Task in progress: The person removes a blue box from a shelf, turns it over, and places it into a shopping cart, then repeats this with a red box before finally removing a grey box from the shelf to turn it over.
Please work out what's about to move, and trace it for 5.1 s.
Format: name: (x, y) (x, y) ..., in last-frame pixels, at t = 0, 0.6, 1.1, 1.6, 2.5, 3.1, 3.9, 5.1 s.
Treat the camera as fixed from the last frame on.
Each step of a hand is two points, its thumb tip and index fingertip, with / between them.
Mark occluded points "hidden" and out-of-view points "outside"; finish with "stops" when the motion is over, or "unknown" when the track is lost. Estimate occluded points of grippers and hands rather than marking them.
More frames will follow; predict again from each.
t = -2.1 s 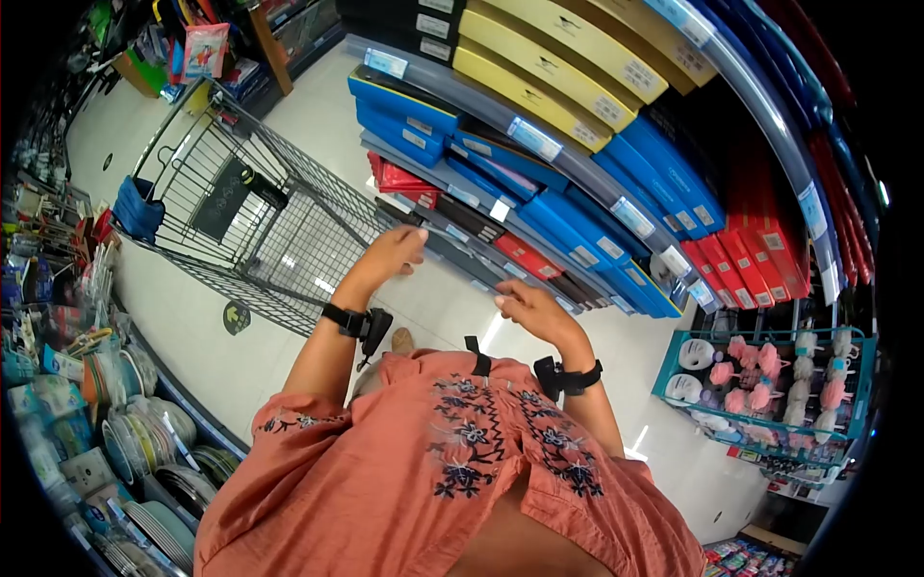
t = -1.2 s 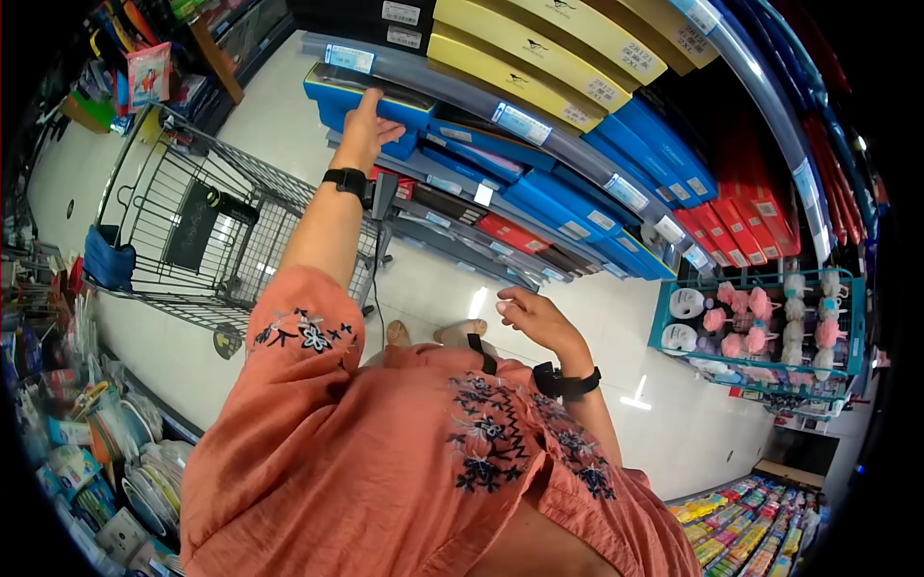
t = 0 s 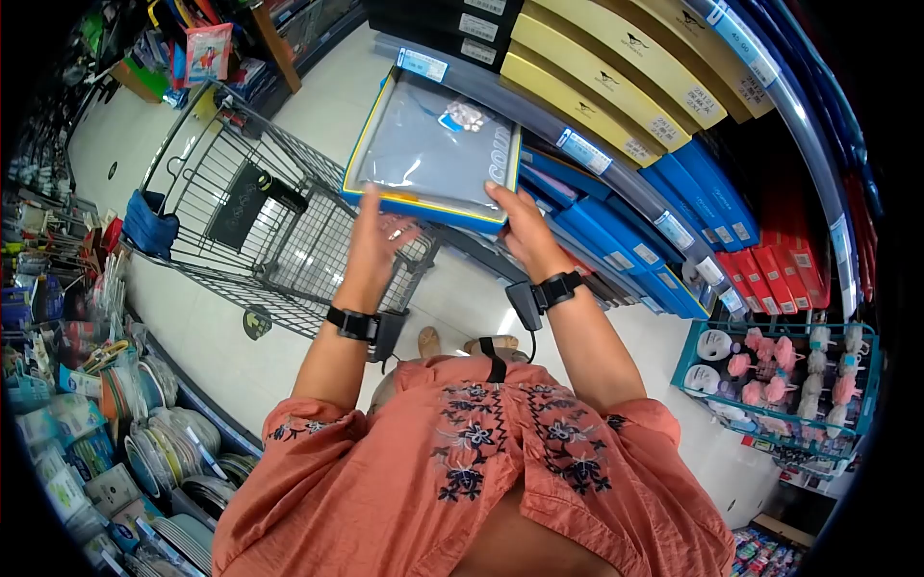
blue box with clear lid and grey garment: (436, 147) (434, 192) (366, 244) (337, 257) (346, 230) (364, 235) (368, 233) (381, 239)
left hand: (370, 186)/(396, 194) (367, 213)/(373, 211) (306, 283)/(311, 273) (288, 308)/(292, 292) (289, 300)/(291, 277) (295, 295)/(301, 276) (297, 278)/(303, 259) (335, 300)/(336, 285)
right hand: (490, 185)/(482, 179) (499, 239)/(490, 221) (431, 272)/(422, 260) (408, 286)/(403, 264) (427, 289)/(423, 254) (446, 283)/(443, 257) (457, 295)/(451, 260) (465, 248)/(452, 239)

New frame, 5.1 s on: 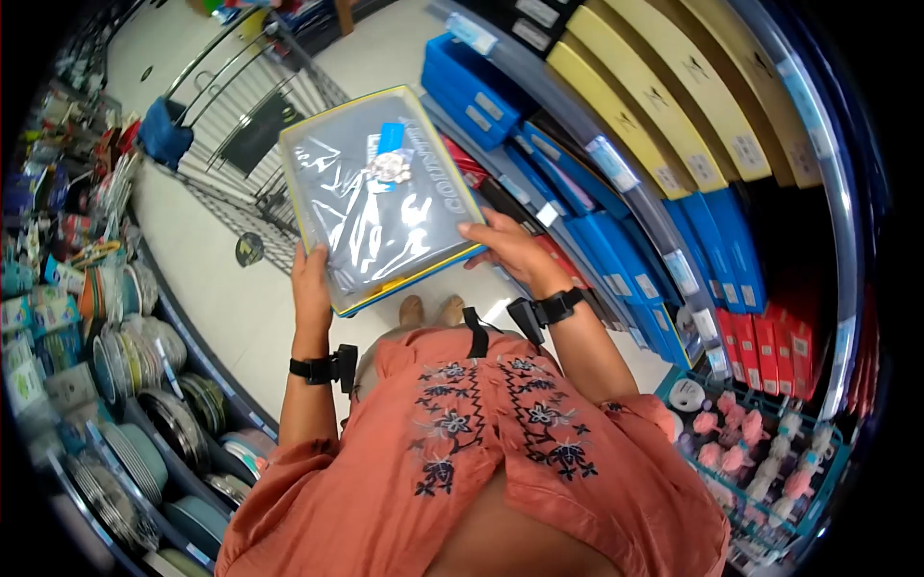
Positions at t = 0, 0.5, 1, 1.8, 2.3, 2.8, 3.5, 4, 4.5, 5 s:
blue box with clear lid and grey garment: (381, 196) (404, 198) (440, 149) (626, 322) (668, 362) (671, 372) (672, 378) (696, 382) (699, 388) (714, 386)
left hand: (320, 247)/(326, 231) (332, 255)/(332, 236) (297, 241)/(301, 197) (496, 328)/(514, 270) (635, 337)/(635, 291) (779, 218)/(790, 202) (776, 221)/(792, 190) (745, 264)/(731, 215) (765, 291)/(758, 230) (812, 303)/(799, 232)
right hand: (463, 227)/(454, 214) (493, 247)/(486, 223) (549, 311)/(538, 227) (598, 476)/(618, 411) (654, 478)/(664, 430) (659, 484)/(664, 435) (670, 491)/(673, 439) (684, 476)/(683, 427) (680, 471)/(679, 425) (682, 464)/(678, 416)

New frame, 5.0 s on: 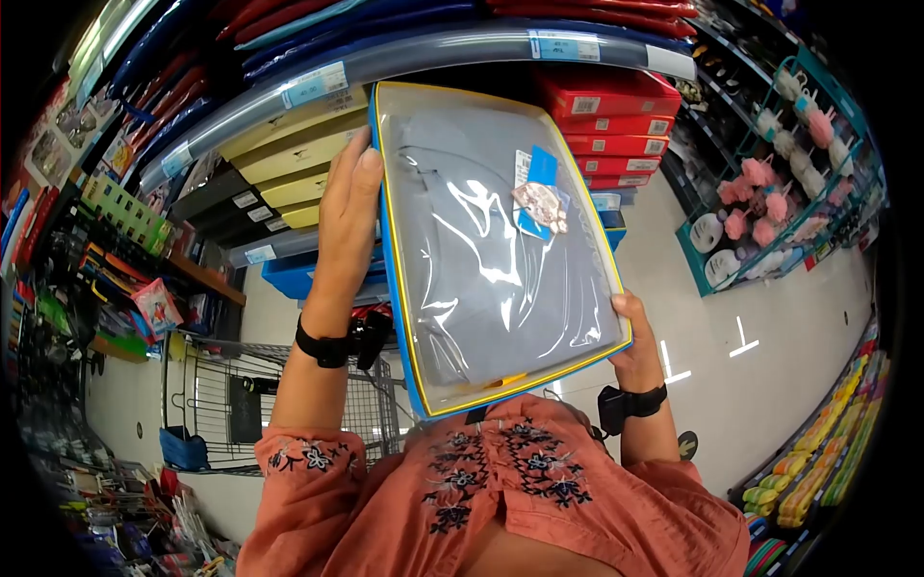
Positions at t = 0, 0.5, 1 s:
left hand: (368, 154)/(374, 130) (364, 137)/(372, 117) (386, 190)/(376, 161)
right hand: (620, 298)/(583, 279) (606, 294)/(568, 273) (591, 304)/(564, 276)

